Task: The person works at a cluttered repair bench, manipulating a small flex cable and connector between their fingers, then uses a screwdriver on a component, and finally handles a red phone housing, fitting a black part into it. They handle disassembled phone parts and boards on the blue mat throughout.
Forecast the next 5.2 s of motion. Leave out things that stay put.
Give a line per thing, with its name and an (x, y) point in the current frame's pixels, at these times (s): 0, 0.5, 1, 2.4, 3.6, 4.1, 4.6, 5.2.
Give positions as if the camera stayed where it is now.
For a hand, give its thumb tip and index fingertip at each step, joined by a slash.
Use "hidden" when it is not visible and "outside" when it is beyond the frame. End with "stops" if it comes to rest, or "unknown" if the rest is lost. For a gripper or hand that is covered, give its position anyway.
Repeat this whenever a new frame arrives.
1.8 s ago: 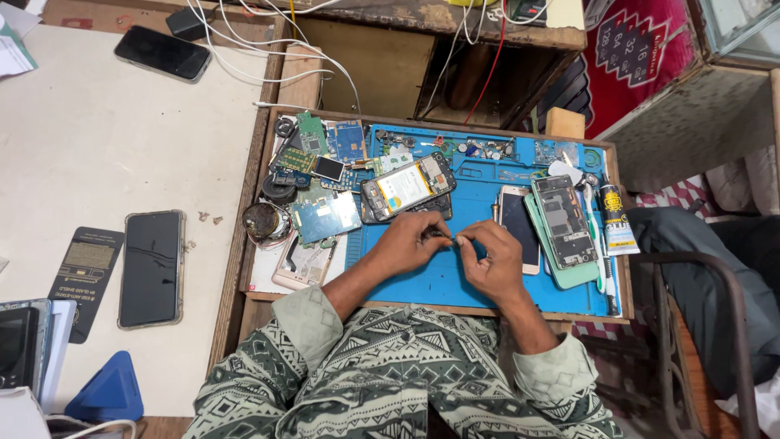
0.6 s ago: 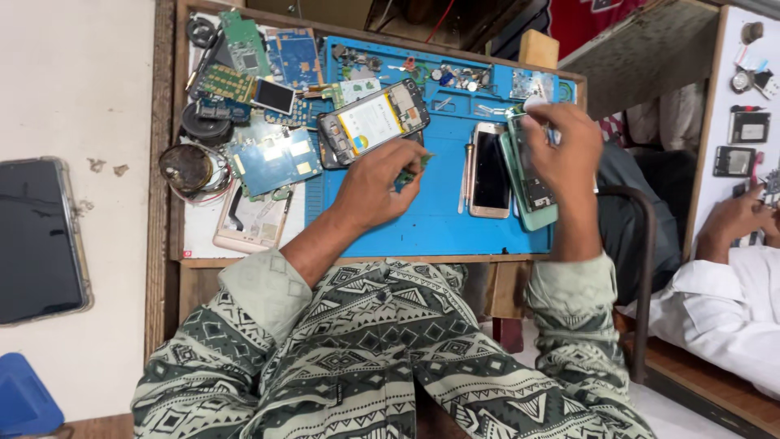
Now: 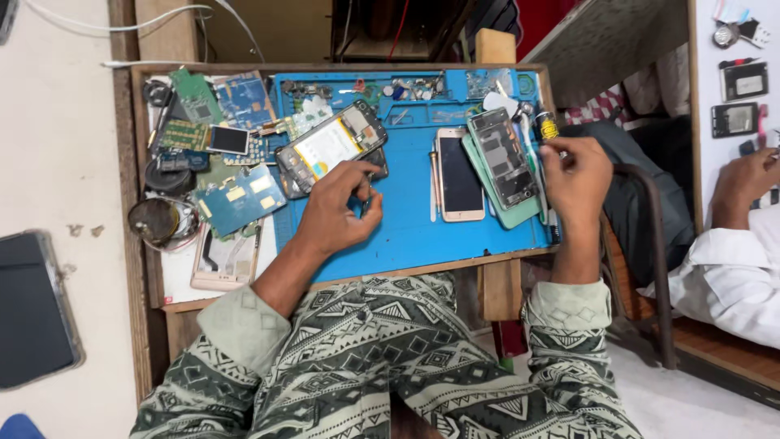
small green circuit board with flex cable: (362, 201) (356, 181) (371, 178) (384, 159) (377, 159) (379, 159) (378, 160) (373, 163)
green and white toothbrush: (534, 159) (545, 147) (426, 188) (422, 189) (430, 187) (420, 183) (416, 184) (413, 187)
left hand: (378, 196)/(362, 194) (384, 194)/(361, 190) (386, 184)/(371, 178) (379, 177)/(388, 140) (368, 168)/(381, 139) (371, 165)/(384, 137) (372, 164)/(384, 138) (366, 169)/(378, 142)
right hand: (543, 148)/(550, 141) (542, 136)/(551, 138) (414, 186)/(415, 163) (414, 176)/(402, 168) (413, 174)/(414, 170) (403, 171)/(405, 168) (399, 173)/(401, 167) (394, 179)/(396, 172)

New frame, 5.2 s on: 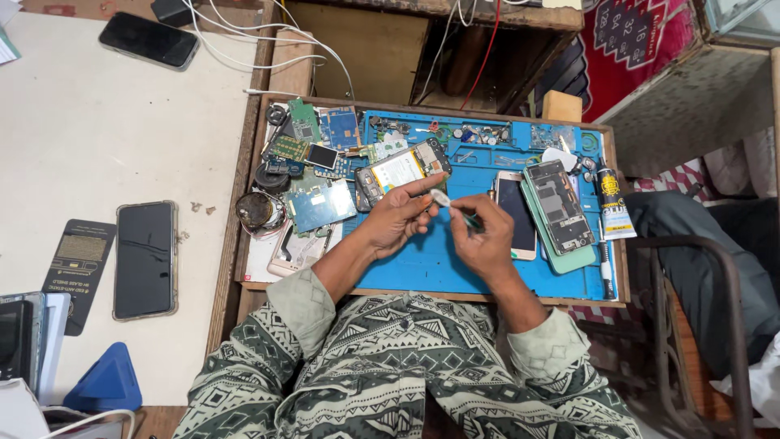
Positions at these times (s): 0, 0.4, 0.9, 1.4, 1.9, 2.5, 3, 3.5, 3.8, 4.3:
small green circuit board with flex cable: (436, 195) (438, 188) (437, 192) (443, 191) (443, 191) (448, 195) (447, 191) (445, 193) (450, 186) (455, 185)
green and white toothbrush: (470, 219) (469, 219) (475, 217) (481, 218) (477, 223) (489, 220) (491, 222) (483, 220) stops
left hand: (429, 198)/(444, 177) (427, 197)/(439, 175) (430, 201)/(440, 177) (437, 208)/(447, 177) (437, 210)/(447, 179) (443, 216)/(447, 173) (437, 204)/(452, 177) (441, 205)/(455, 176) (445, 201)/(458, 172) (450, 199)/(461, 171)
right hand: (454, 210)/(456, 204) (450, 209)/(454, 204) (459, 207)/(457, 198) (461, 207)/(461, 197) (458, 211)/(457, 204) (465, 209)/(464, 202) (474, 208)/(480, 204) (464, 204)/(466, 198) (465, 206)/(464, 201) (467, 200)/(466, 195)

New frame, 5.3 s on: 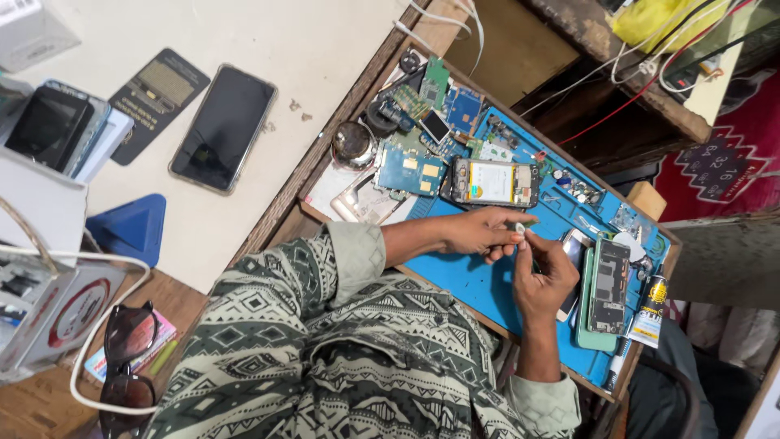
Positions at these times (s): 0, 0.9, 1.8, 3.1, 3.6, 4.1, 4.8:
small green circuit board with flex cable: (519, 226) (522, 264) (503, 261) (509, 223) (514, 235) (515, 237) (515, 241)
green and white toothbrush: (536, 263) (573, 301) (594, 323) (647, 301) (625, 286) (631, 291) (619, 289)
black smartphone in clear case: (223, 128) (223, 128) (270, 74) (251, 86) stops
left hand: (523, 239)/(538, 220) (520, 278)/(544, 239) (276, 77)/(262, 34) (514, 233)/(520, 218) (516, 245)/(525, 224) (517, 244)/(529, 230) (516, 246)/(516, 239)
right hand: (525, 239)/(530, 233) (535, 267)/(540, 261) (516, 279)/(520, 263) (585, 265)/(594, 250) (572, 259)/(586, 252) (581, 264)/(592, 258) (568, 260)/(575, 259)

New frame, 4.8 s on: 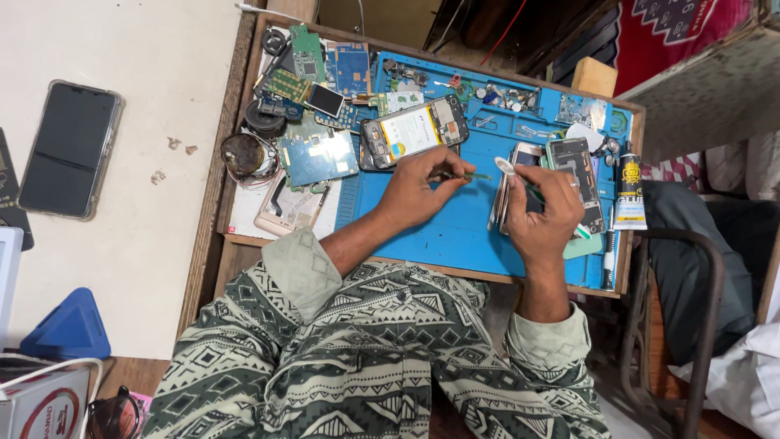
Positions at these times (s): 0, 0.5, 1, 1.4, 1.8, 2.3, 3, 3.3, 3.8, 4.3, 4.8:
small green circuit board with flex cable: (458, 176) (460, 175) (442, 173) (449, 171) (458, 177) (468, 181) (463, 161) (462, 160) (471, 153) (460, 150) (462, 155)
green and white toothbrush: (540, 196) (538, 197) (543, 198) (598, 180) (593, 176) (602, 186) stops
left hand: (461, 180)/(457, 173) (461, 180)/(457, 173) (460, 183)/(454, 176) (458, 180)/(455, 170) (456, 183)/(457, 177) (467, 196)/(481, 175) (440, 152)/(465, 152) (446, 153)/(464, 154) (459, 167)/(469, 147) (457, 173)/(456, 136) (458, 171)/(462, 146)
right hand: (513, 174)/(519, 170) (511, 176)/(515, 169) (519, 183)/(523, 174) (577, 171)/(581, 156) (556, 154)/(559, 139) (509, 111)/(502, 99) (536, 124)/(532, 116) (538, 120)/(529, 115) (586, 108)/(590, 95) (479, 175)/(479, 164) (478, 175)/(480, 173)

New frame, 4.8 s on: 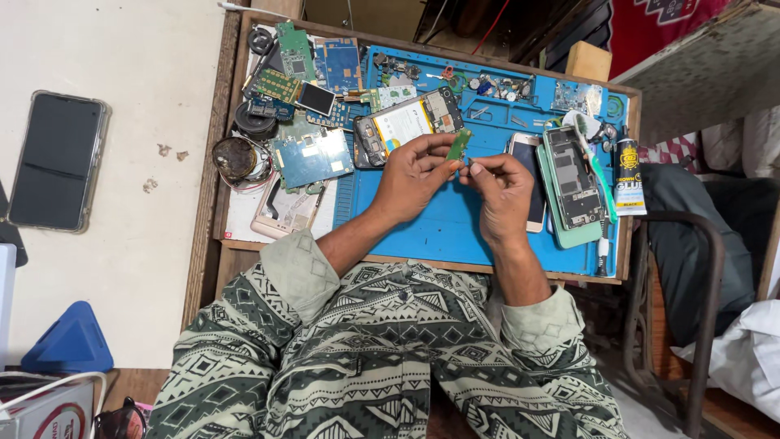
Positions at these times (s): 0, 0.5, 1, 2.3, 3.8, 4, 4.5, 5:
small green circuit board with flex cable: (458, 146) (459, 148) (451, 143) (447, 138) (455, 153) (451, 159) (439, 158) (445, 158)
tiny metal connector: (469, 166) (467, 164) (480, 159) hidden (464, 164) (462, 166) (458, 169) (455, 173)
left hand: (455, 163)/(458, 137) (456, 167)/(457, 141) (452, 163)/(450, 136) (447, 155)/(446, 132) (459, 176)/(462, 163) (459, 173)/(458, 163) (458, 167)/(456, 160) (447, 173)/(441, 133)
right hand: (475, 166)/(477, 164) (472, 168)/(472, 165) (485, 160)/(486, 157) (489, 103)/(493, 91) (467, 170)/(466, 165) (471, 168)/(471, 163) (486, 156)/(485, 155) (479, 166)/(476, 168)

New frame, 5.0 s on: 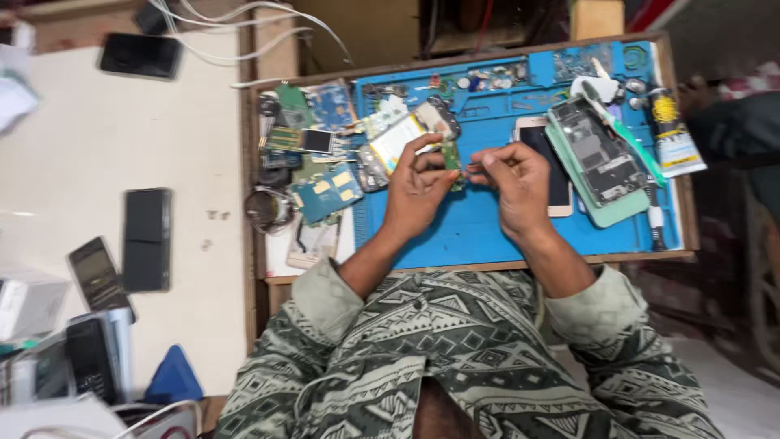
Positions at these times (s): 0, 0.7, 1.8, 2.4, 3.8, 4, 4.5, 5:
left hand: (456, 174)/(442, 137) (465, 180)/(456, 138) (459, 178)/(452, 139) (467, 185)/(458, 141) (469, 183)/(462, 138) (470, 183)/(461, 136) (468, 181)/(461, 137) (466, 170)/(459, 134)

